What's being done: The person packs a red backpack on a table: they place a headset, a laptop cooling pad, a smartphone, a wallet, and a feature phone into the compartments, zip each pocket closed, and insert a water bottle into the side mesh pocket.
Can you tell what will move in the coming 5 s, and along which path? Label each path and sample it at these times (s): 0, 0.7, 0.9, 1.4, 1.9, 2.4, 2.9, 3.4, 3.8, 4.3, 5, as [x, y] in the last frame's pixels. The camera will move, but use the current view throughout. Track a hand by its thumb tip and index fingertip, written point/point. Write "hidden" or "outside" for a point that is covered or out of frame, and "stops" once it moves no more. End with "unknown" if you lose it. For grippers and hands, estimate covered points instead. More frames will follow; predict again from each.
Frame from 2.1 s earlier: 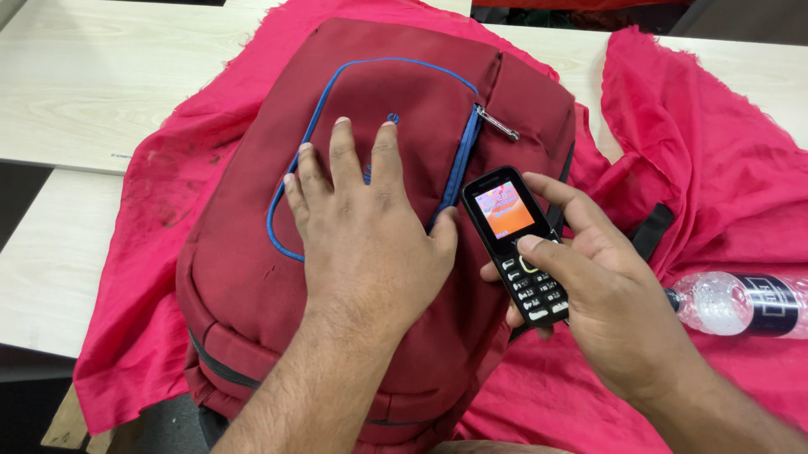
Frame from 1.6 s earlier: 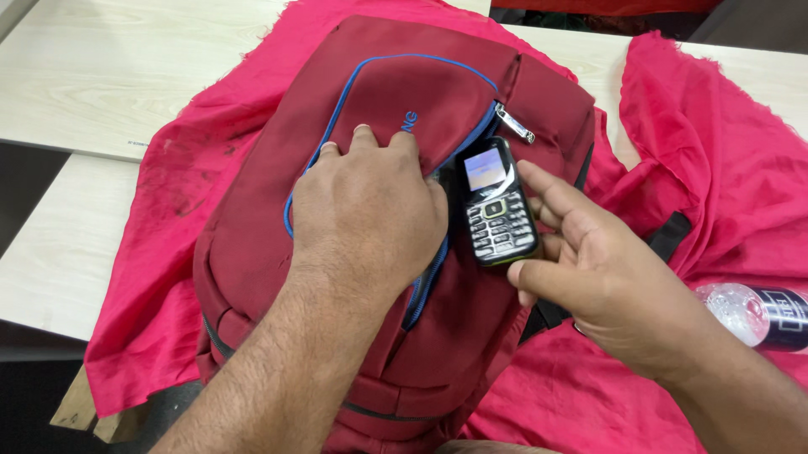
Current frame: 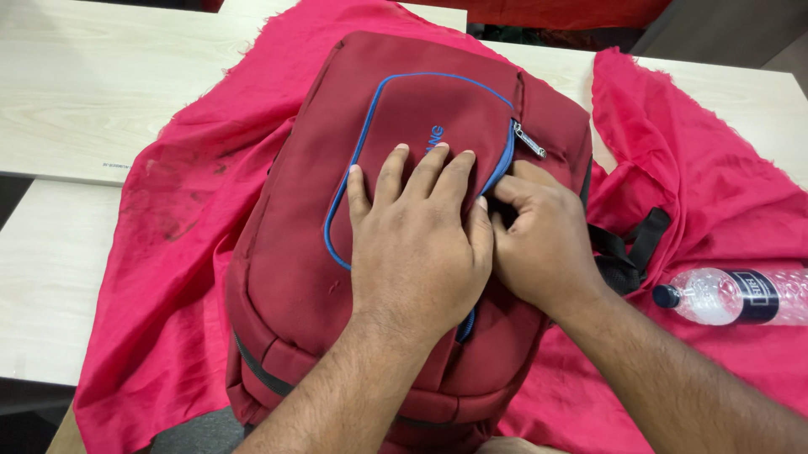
red backpack with blue trim: [401, 227] [405, 229] [406, 228] [410, 233] [420, 212] [428, 212] [428, 212] [428, 212] [428, 212] [443, 201] [456, 196]
silver metal key: hidden hidden hidden hidden hidden [593, 315] [593, 315] [593, 315] [598, 323] [628, 327] [632, 340]
left hand: [475, 208]/[460, 154] [506, 234]/[467, 143] [495, 231]/[470, 146] [501, 230]/[474, 150] [611, 285]/[587, 188] [599, 284]/[594, 207] [603, 284]/[598, 209] [609, 281]/[598, 213] [611, 275]/[596, 220] [595, 223]/[576, 209] [581, 194]/[572, 184]
right hand: [488, 211]/[482, 200] [539, 261]/[525, 214] [547, 268]/[533, 219] [557, 300]/[560, 238] [594, 348]/[586, 300] [664, 322]/[666, 304] [597, 346]/[588, 312] [587, 331]/[585, 303] [589, 343]/[592, 307] [625, 335]/[624, 324] [637, 351]/[642, 338]

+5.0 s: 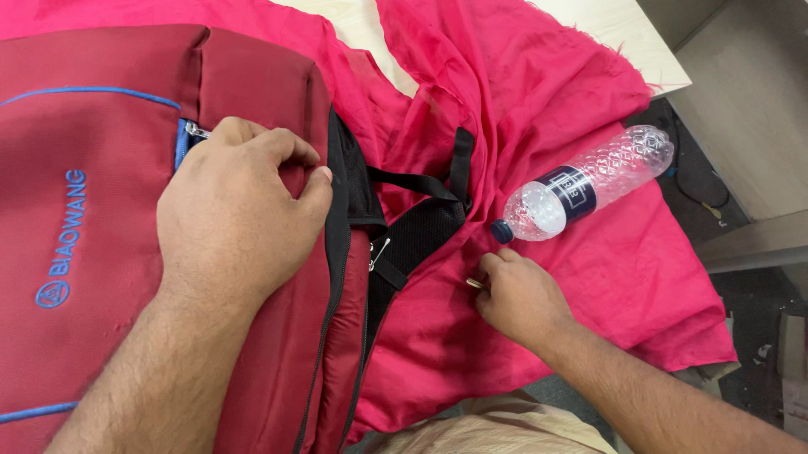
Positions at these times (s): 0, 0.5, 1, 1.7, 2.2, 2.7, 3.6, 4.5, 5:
red backpack with blue trim: [133, 252] [103, 272] [86, 274] [86, 274] [86, 274] [86, 274] [102, 290] [91, 292] [67, 304]
silver metal key: [477, 284] [461, 273] [417, 278] [411, 234] [406, 213] [380, 207] [221, 213] [173, 224] [178, 210]
left hand: [319, 176]/[306, 167] [311, 170]/[298, 165] [407, 273]/[418, 226] [369, 234]/[389, 197] [387, 234]/[393, 219] [211, 209]/[125, 117] [109, 192]/[95, 211] [125, 197]/[106, 206] [142, 200]/[92, 200]
right hand: [487, 291]/[489, 275] [459, 285]/[452, 274] [417, 281]/[421, 298] [442, 243]/[415, 210] [443, 223]/[430, 197] [415, 216]/[406, 195] [256, 196]/[245, 202] [199, 222]/[205, 202] [228, 200]/[236, 186]

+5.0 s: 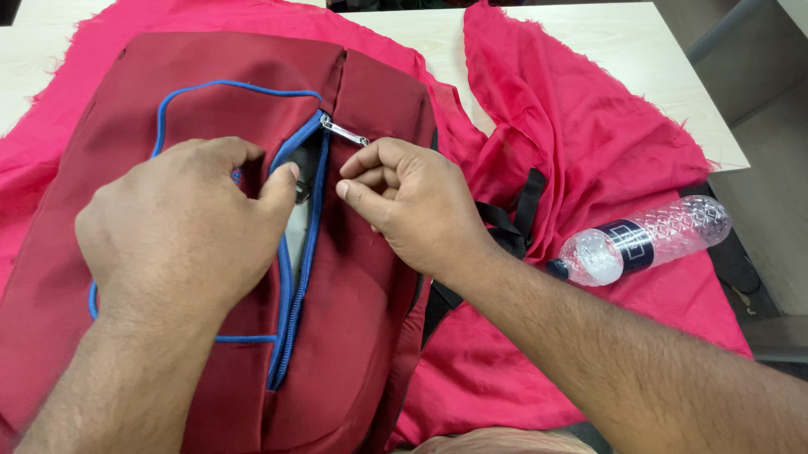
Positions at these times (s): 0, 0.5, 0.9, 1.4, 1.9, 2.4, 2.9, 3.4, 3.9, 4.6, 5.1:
red backpack with blue trim: [227, 246] [224, 256] [221, 257] [227, 251] [231, 237] [227, 233] [233, 231] [238, 236] [234, 249] [254, 273] [277, 263]
left hand: [280, 178]/[240, 172] [319, 182]/[288, 125] [307, 135]/[309, 78] [316, 127]/[308, 84] [317, 122]/[308, 82] [318, 119]/[309, 82] [318, 120]/[309, 83] [308, 115]/[290, 89] [271, 216]/[241, 160] outside/[87, 301] [91, 387]/[114, 389]
right hand: [343, 190]/[349, 180] [377, 197]/[380, 137] [360, 154]/[364, 107] [354, 154]/[362, 145] [350, 205]/[352, 195] [340, 275]/[339, 268] [321, 373]/[309, 354] [387, 283]/[394, 287] [427, 306]/[429, 275] [435, 304]/[439, 266] [436, 296]/[448, 258]

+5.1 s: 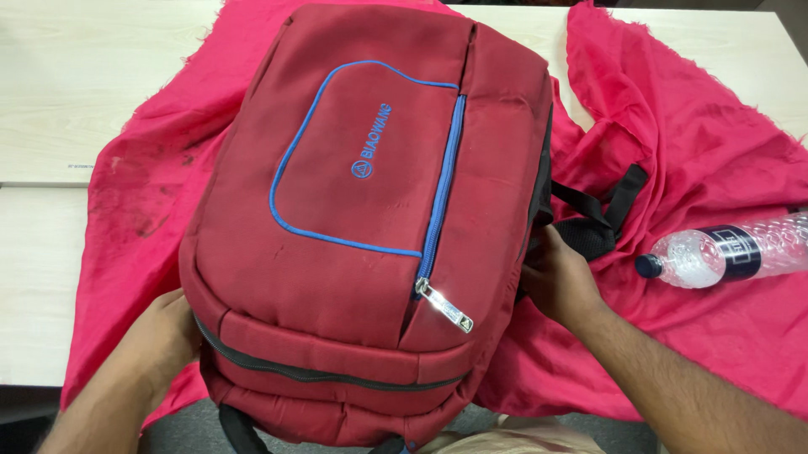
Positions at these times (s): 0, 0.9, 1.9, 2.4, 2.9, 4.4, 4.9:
red backpack with blue trim: [372, 208] [372, 212] [365, 211] [381, 205] [397, 209] [359, 172] [358, 170]
clear plastic water bottle: [742, 251] [742, 251] [742, 251] [735, 252] [737, 226] [549, 310] [541, 296]
left hand: [210, 293]/[223, 300] [210, 289]/[231, 288] [383, 171]/[313, 115] [496, 203]/[426, 132] [505, 254]/[462, 142] [531, 185]/[533, 174] [532, 178]/[524, 175]
right hand: [512, 263]/[527, 229] [508, 294]/[490, 275] [618, 296]/[598, 294] [744, 239]/[696, 256] [708, 242]/[695, 241] [584, 364]/[570, 297] [567, 333]/[575, 272]

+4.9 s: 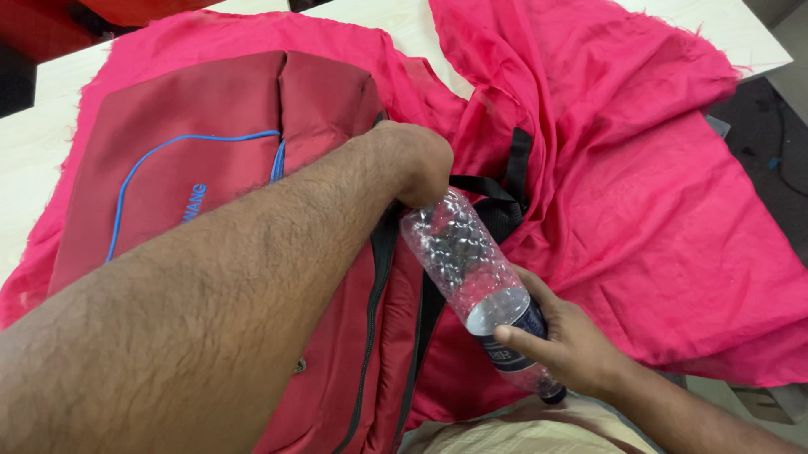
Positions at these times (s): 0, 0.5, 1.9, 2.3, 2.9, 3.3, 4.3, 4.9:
red backpack with blue trim: [227, 259] [228, 249] [218, 263] [221, 258] [224, 264] [226, 263] [263, 295] [246, 313]
clear plastic water bottle: [481, 293] [468, 300] [437, 303] [440, 296] [433, 260] [430, 241] [427, 262] [427, 262]
left hand: [416, 193]/[412, 188] [415, 188]/[424, 180] [415, 201]/[416, 191] [417, 200]/[416, 193] [420, 209]/[416, 193] [421, 216]/[417, 197] [189, 303]/[94, 281] [78, 362]/[121, 341]
right hand: [496, 345]/[497, 266] [447, 284]/[471, 219] [425, 316]/[430, 292] [436, 313]/[435, 293] [421, 276]/[422, 257] [411, 237]/[407, 227] [463, 224]/[455, 162] [400, 352]/[324, 291]

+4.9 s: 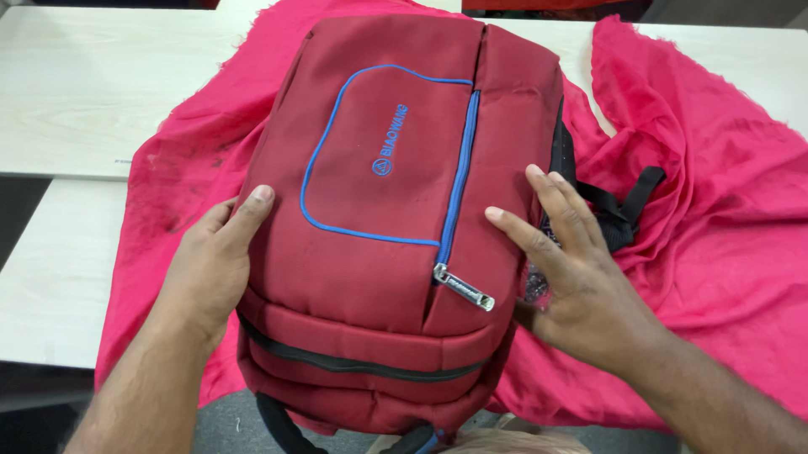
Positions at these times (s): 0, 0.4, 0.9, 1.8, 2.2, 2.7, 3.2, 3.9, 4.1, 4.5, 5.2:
red backpack with blue trim: [398, 214] [370, 213] [379, 209] [397, 194] [388, 189] [388, 178] [372, 202] [377, 201] [388, 200] [403, 198] [428, 200]
left hand: [258, 194]/[269, 203] [235, 274]/[279, 279] [273, 278]/[262, 257] [324, 358]/[339, 357] [220, 137]/[250, 155] [228, 140]/[248, 145] [367, 215]/[333, 140] [334, 201]/[288, 127] [276, 181]/[224, 136] [349, 174]/[283, 131] [589, 159]/[582, 102]
right hand: [509, 304]/[489, 214] [506, 271]/[478, 221] [496, 147]/[484, 139] [458, 88]/[470, 43] [550, 197]/[613, 164] [604, 156]/[575, 152] [423, 202]/[482, 118] [496, 211]/[594, 135] [576, 192]/[566, 187] [604, 210]/[599, 168] [605, 139]/[604, 124]

